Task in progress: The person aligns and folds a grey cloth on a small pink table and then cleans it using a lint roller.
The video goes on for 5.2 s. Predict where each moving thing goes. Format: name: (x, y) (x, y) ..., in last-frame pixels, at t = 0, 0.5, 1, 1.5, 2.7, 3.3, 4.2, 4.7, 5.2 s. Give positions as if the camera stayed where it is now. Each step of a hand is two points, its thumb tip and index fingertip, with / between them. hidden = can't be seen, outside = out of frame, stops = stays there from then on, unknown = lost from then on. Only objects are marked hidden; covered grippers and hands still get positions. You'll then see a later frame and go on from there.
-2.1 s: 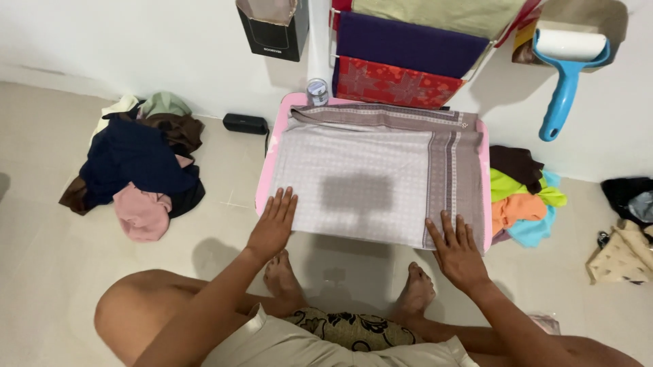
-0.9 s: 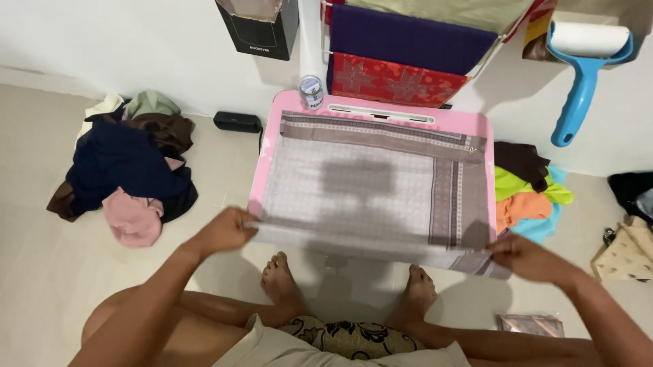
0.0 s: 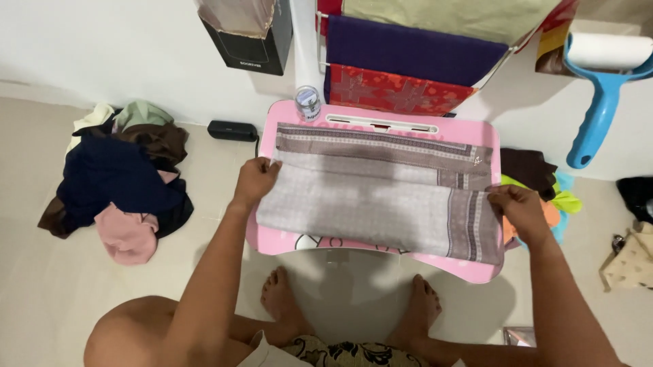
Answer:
left hand: (278, 162)/(262, 176) (273, 159)/(270, 174) (277, 158)/(273, 162) (274, 159)/(268, 167) (326, 191)/(320, 166) (335, 205)/(343, 183) (278, 202)/(258, 191) (266, 213)/(262, 224) (269, 206)/(265, 199)
right hand: (494, 197)/(490, 195) (489, 187)/(487, 183) (492, 186)/(496, 182) (489, 189)/(502, 176) (414, 208)/(428, 184) (376, 210)/(381, 184) (433, 235)/(458, 209) (312, 217)/(321, 189) (303, 224)/(316, 191)

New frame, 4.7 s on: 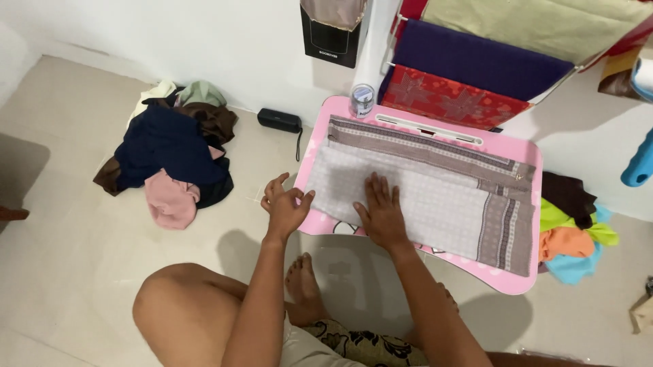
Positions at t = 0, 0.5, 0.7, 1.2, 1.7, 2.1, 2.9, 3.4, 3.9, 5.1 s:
blue lint roller: (645, 117) (645, 117) (645, 117) (645, 117) (645, 117) (645, 117) (645, 117) outside (392, 180) (329, 176)
left hand: (313, 195)/(306, 205) (318, 188)/(315, 180) (356, 194)/(350, 173) (356, 199)/(346, 173) (371, 192)/(359, 165) (372, 191)/(353, 162) (347, 174)/(331, 152) (338, 187)/(333, 162) (326, 190)/(334, 169) (314, 155)/(306, 129)
right hand: (354, 205)/(366, 180) (346, 210)/(362, 181) (344, 225)/(357, 195) (446, 246)/(468, 226) (440, 214)/(454, 190) (481, 217)/(504, 197) (648, 184)/outside outside (407, 183)/(408, 181) (339, 180)/(345, 178)

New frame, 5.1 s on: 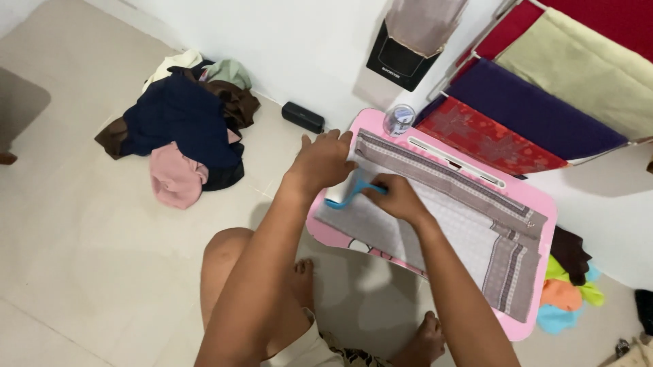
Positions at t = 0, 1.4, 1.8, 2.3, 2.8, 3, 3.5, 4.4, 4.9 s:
blue lint roller: (354, 188) (482, 261) (459, 230) (506, 260) (535, 298) (546, 300) (525, 264) (397, 204) (406, 211)
left hand: (352, 166)/(347, 137) (351, 219)/(353, 213) (360, 227)/(371, 191) (355, 225)/(369, 191) (354, 223)/(372, 189) (353, 224)/(373, 188) (355, 223)/(368, 190) (357, 182)/(353, 153) (346, 181)/(341, 160)
right hand: (366, 195)/(371, 193) (493, 269)/(501, 275) (469, 236)/(473, 238) (517, 273)/(518, 274) (542, 305)/(546, 311) (556, 301)/(566, 317) (539, 271)/(544, 275) (404, 211)/(413, 212) (409, 218)/(419, 223)

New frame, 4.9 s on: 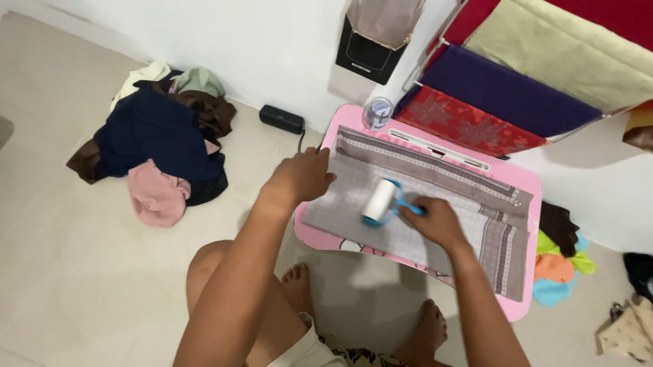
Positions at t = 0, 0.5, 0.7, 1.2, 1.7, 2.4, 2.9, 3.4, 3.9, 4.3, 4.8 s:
blue lint roller: (394, 203) (377, 186) (384, 191) (488, 221) (437, 217) (462, 248) (340, 219) (523, 273) (468, 219) (536, 252) (367, 187)
left hand: (330, 180)/(322, 159) (330, 186)/(328, 182) (332, 196)/(334, 195) (324, 199)/(331, 178) (315, 206)/(329, 184) (326, 193)/(328, 177) (333, 195)/(333, 187) (331, 210)/(332, 218) (330, 208)/(334, 214) (340, 201)/(331, 203) (330, 180)/(319, 169)
right hand: (397, 210)/(409, 214) (383, 191)/(394, 194) (389, 196)/(397, 198) (497, 225)/(499, 219) (449, 226)/(453, 221) (471, 256)/(475, 252) (349, 224)/(356, 218) (530, 276)/(538, 286) (481, 223)/(490, 230) (543, 256)/(555, 269) (372, 192)/(381, 193)

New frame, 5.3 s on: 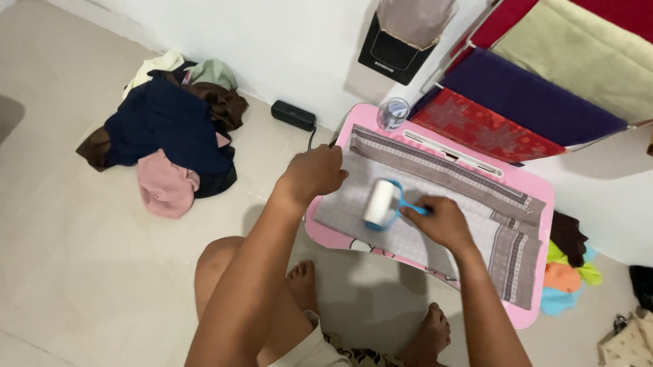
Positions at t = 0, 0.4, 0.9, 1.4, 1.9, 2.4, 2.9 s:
blue lint roller: (395, 204) (340, 204) (402, 227) (444, 224) (514, 243) (466, 251) (557, 289)
left hand: (342, 175)/(332, 166) (345, 180)/(337, 169) (350, 194)/(351, 190) (341, 194)/(342, 187) (340, 199)/(342, 184) (342, 191)/(342, 187) (341, 194)/(342, 181)
right hand: (399, 212)/(410, 214) (348, 209)/(357, 209) (409, 237)/(417, 238) (456, 232)/(464, 236) (525, 251)/(532, 261) (481, 261)/(485, 261) (567, 297)/(577, 304)

